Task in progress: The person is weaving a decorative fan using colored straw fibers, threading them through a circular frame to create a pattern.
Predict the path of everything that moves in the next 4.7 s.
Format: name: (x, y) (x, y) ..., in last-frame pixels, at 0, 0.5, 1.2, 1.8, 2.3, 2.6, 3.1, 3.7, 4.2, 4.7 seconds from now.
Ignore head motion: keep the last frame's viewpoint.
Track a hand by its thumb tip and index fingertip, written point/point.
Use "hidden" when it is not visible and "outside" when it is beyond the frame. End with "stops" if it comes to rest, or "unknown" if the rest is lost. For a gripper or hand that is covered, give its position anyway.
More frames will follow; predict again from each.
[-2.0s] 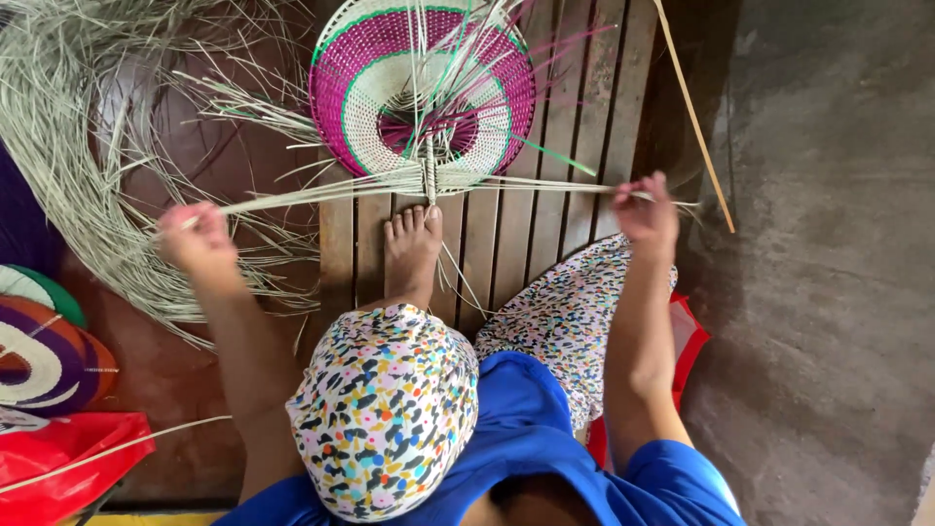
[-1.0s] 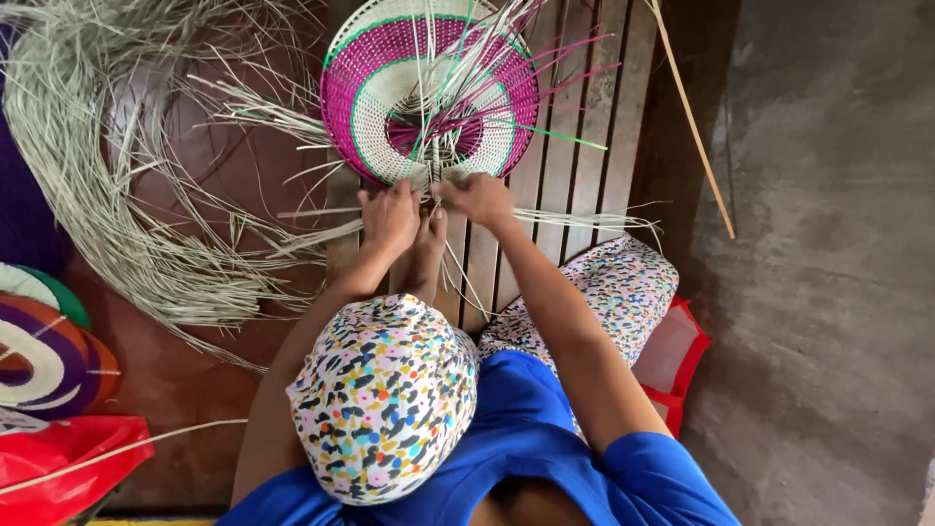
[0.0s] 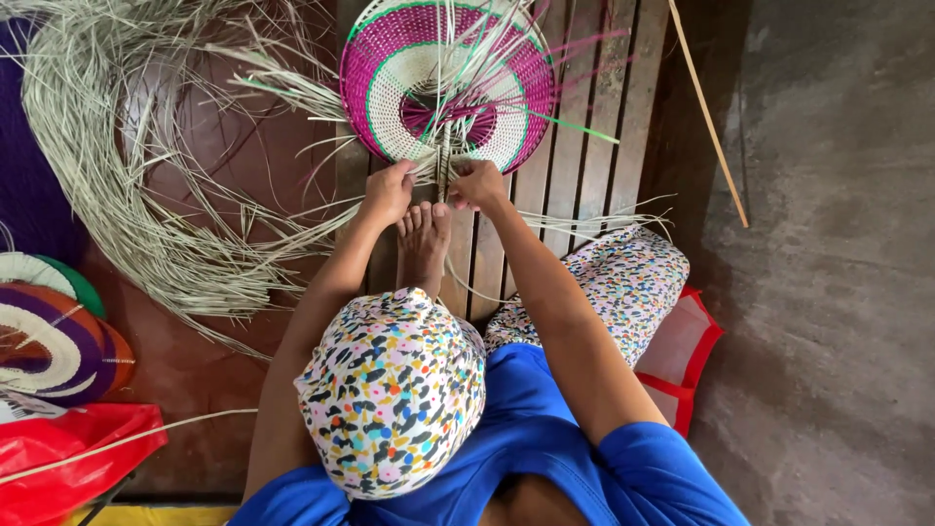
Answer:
left hand: (415, 174)/(418, 168) (405, 186)/(405, 180) (368, 142)/(378, 120) (466, 159)/(468, 151) (433, 166)/(428, 171) (431, 158)/(415, 165) (455, 148)/(461, 162) (446, 203)/(446, 201) (398, 206)/(400, 202) (237, 139)/(208, 113)
right hand: (451, 191)/(455, 182) (481, 202)/(483, 197) (528, 166)/(525, 157) (465, 176)/(472, 168) (468, 175)/(471, 174) (473, 171)/(475, 171) (445, 165)/(450, 185) (448, 172)/(452, 204) (493, 200)/(494, 207) (642, 234)/(672, 208)

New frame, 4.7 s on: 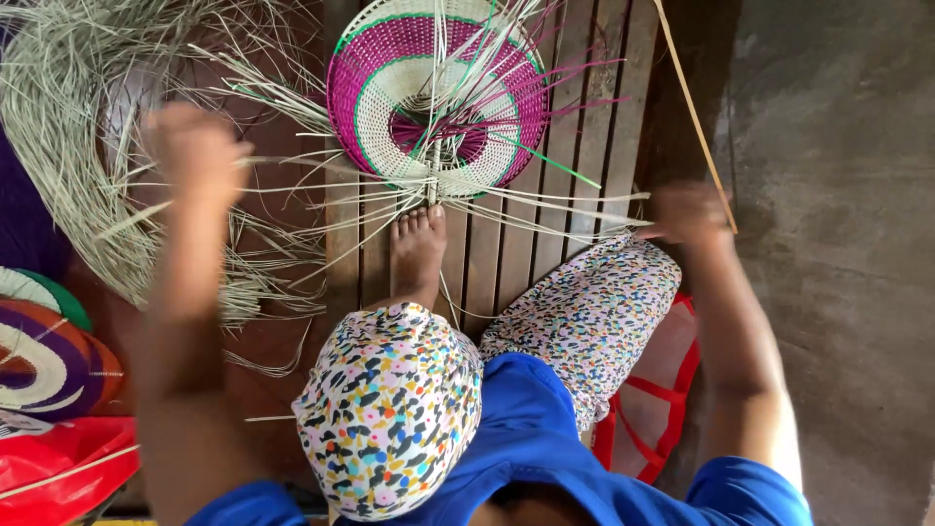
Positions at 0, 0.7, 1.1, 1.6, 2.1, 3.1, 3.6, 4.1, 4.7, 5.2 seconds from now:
left hand: (221, 144)/(190, 118) (437, 174)/(431, 171) (421, 175)/(419, 179) (428, 184)/(424, 169) (424, 189)/(420, 192) (435, 207)/(427, 200) (380, 177)/(373, 162) (384, 177)/(385, 173) (400, 215)/(409, 207) (424, 231)/(428, 227)
right hand: (631, 234)/(659, 207) (437, 168)/(446, 172) (439, 180)/(452, 185) (440, 173)/(444, 176) (457, 185)/(468, 196) (440, 191)/(446, 206) (438, 190)/(440, 191) (485, 174)/(494, 173) (488, 168)/(494, 168) (488, 162)/(494, 163)

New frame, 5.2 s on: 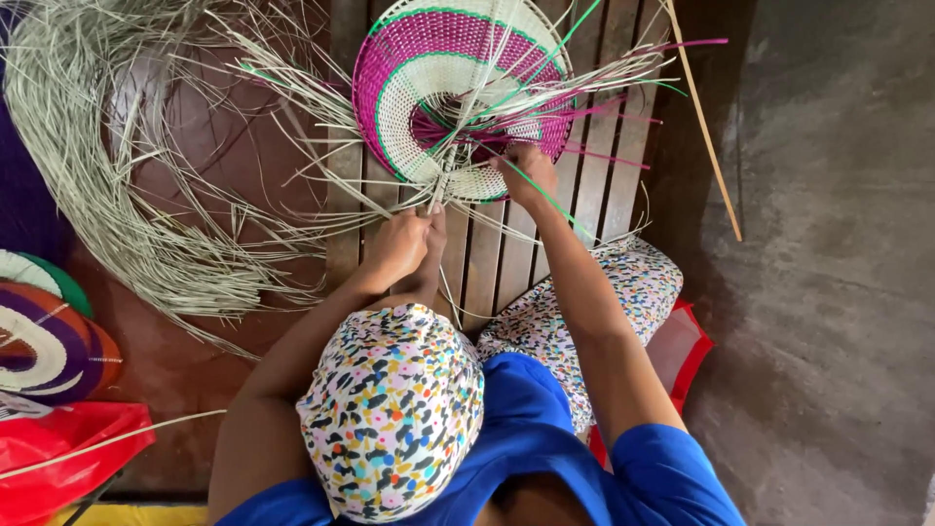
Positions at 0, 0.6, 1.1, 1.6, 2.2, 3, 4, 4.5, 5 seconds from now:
left hand: (428, 234)/(433, 229) (430, 240)/(429, 216) (419, 260)/(429, 247) (363, 301)/(381, 270) (407, 225)/(401, 227) (431, 181)/(414, 174) (447, 159)/(450, 172) (447, 161)/(454, 168) (237, 85)/(262, 92)
right hand: (494, 165)/(500, 166) (451, 237)/(448, 222) (452, 197)/(425, 180) (441, 195)/(423, 170) (439, 190)/(448, 163) (445, 193)/(453, 190) (478, 204)/(484, 220) (519, 191)/(514, 176) (621, 201)/(621, 196)

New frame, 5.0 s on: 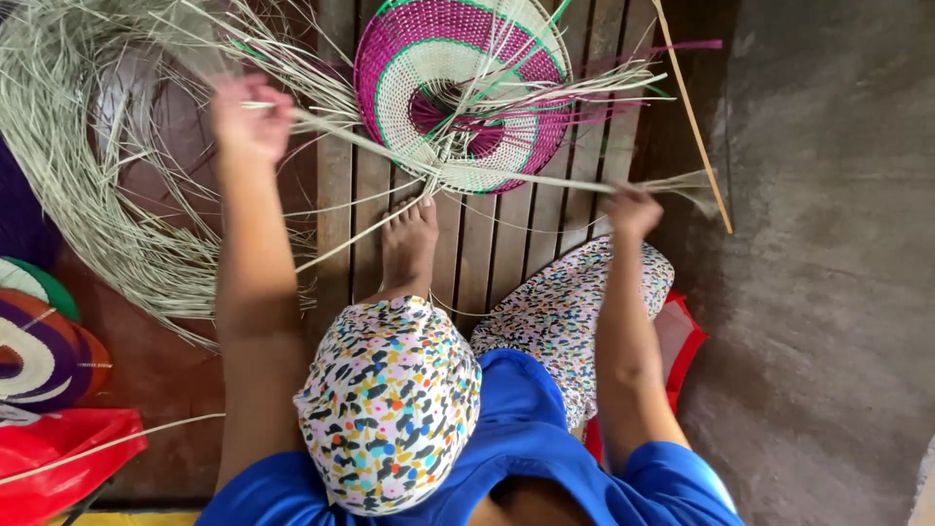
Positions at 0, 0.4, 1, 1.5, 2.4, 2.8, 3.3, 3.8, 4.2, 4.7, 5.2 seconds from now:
left hand: (226, 74)/(252, 81) (417, 127)/(412, 129) (432, 185)/(430, 174) (433, 201)/(429, 193) (435, 209)/(438, 185) (322, 202)/(316, 200) (439, 196)/(438, 192) (383, 168)/(379, 163) (391, 183)/(388, 192) (411, 236)/(404, 241) (358, 262)/(350, 276)
right hand: (612, 189)/(612, 185) (558, 189)/(538, 183) (439, 170)/(442, 175) (461, 192)/(472, 205) (445, 187)/(447, 202) (438, 196)/(441, 197) (439, 198)/(441, 195) (479, 179)/(489, 179) (483, 196)/(488, 198) (442, 185)/(452, 206) (425, 166)/(443, 180)

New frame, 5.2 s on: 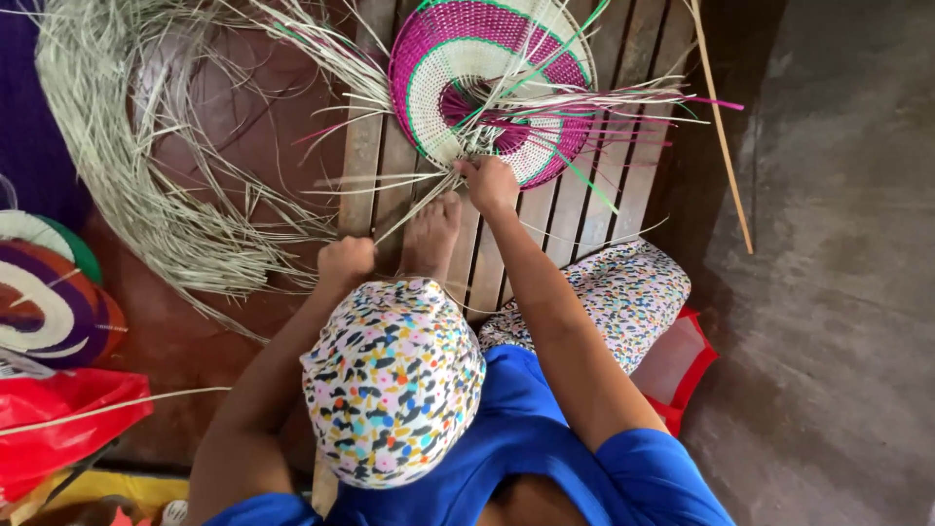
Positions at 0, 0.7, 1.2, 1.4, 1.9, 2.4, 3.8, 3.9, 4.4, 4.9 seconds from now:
left hand: (378, 252)/(368, 264) (416, 227)/(407, 209) (457, 198)/(456, 202) (458, 226)/(454, 230) (320, 157)/(318, 159) (451, 190)/(441, 189) (361, 158)/(347, 155) (427, 157)/(417, 160) (399, 185)/(401, 183) (443, 176)/(441, 180)
right hand: (452, 163)/(469, 177) (455, 174)/(465, 178) (431, 251)/(421, 251) (458, 203)/(457, 217) (583, 213)/(582, 209) (465, 184)/(468, 178) (457, 169)/(459, 174) (453, 169)/(455, 174) (490, 181)/(495, 179) (476, 173)/(475, 171)

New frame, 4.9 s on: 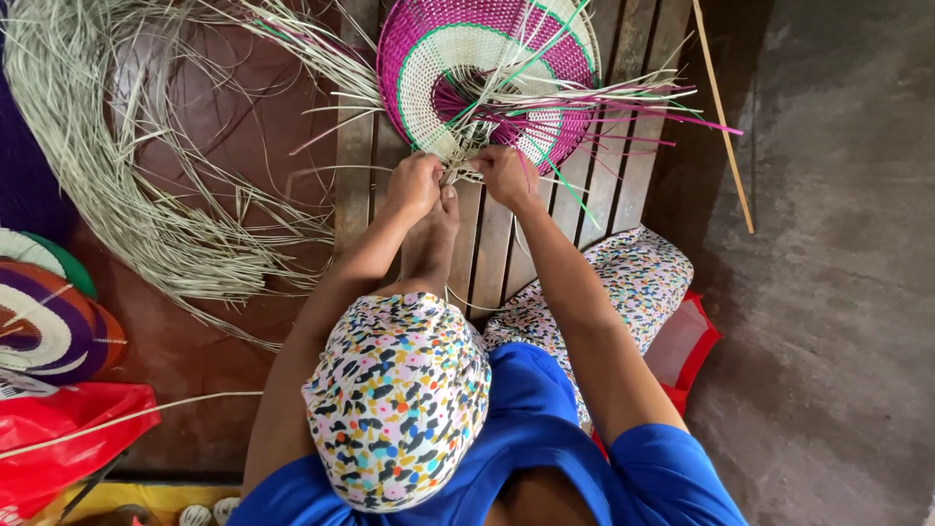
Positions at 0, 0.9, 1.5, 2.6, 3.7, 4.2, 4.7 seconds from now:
left hand: (440, 170)/(438, 174) (455, 167)/(448, 171) (454, 168)/(449, 175) (447, 174)/(452, 172) (446, 174)/(451, 173) (453, 177)/(455, 175) (467, 179)/(446, 182)
right hand: (473, 165)/(473, 163) (458, 165)/(459, 182) (482, 183)/(480, 197) (466, 175)/(457, 182) (476, 174)/(474, 166) (470, 171)/(475, 163) (469, 170)/(468, 166)

